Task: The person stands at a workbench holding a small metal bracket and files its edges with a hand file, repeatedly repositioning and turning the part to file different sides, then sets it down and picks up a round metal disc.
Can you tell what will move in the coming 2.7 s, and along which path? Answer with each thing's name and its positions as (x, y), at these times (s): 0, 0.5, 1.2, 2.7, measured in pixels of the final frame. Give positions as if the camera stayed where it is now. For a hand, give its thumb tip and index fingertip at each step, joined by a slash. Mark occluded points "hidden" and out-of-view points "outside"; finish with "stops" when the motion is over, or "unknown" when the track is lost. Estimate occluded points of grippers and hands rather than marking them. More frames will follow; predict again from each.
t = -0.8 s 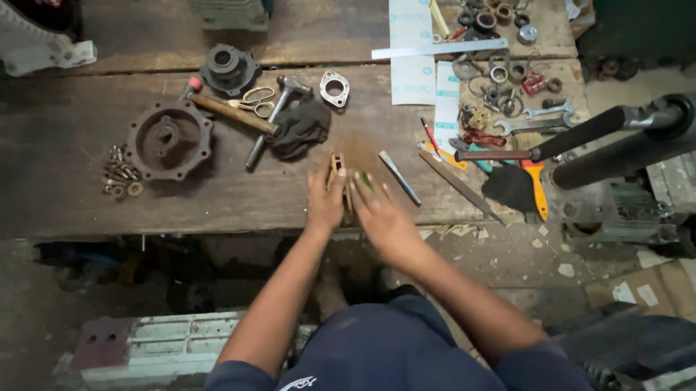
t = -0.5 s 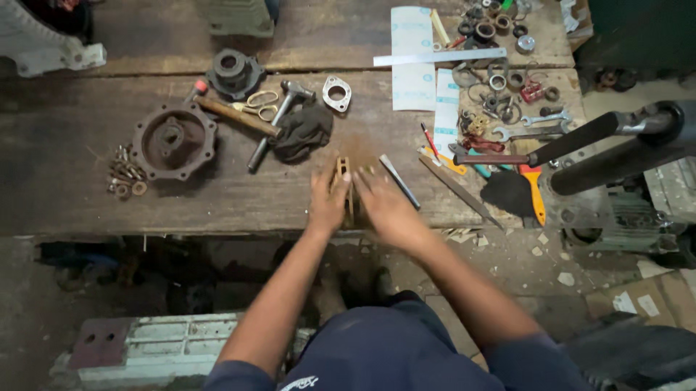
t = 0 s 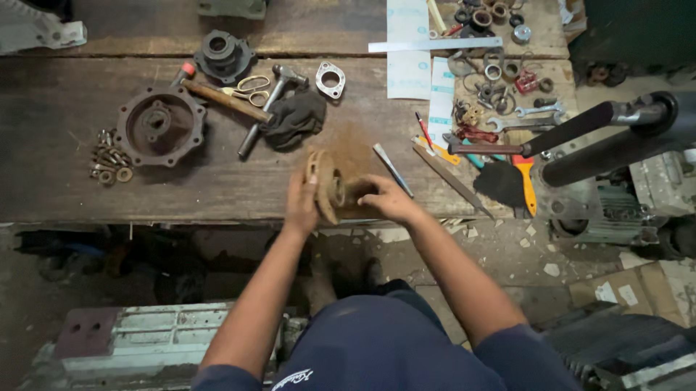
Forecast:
rusty round metal impeller disc: (326, 187) (308, 192) (309, 194) (340, 169)
small dark piece of sandpaper: (358, 191) (372, 206) (365, 222) (361, 159)
left hand: (312, 176)/(314, 160) (285, 183)/(293, 179) (305, 196)/(293, 177) (342, 147)/(333, 130)
right hand: (358, 201)/(348, 187) (371, 209)/(365, 205) (364, 230)/(359, 218) (363, 190)/(356, 156)

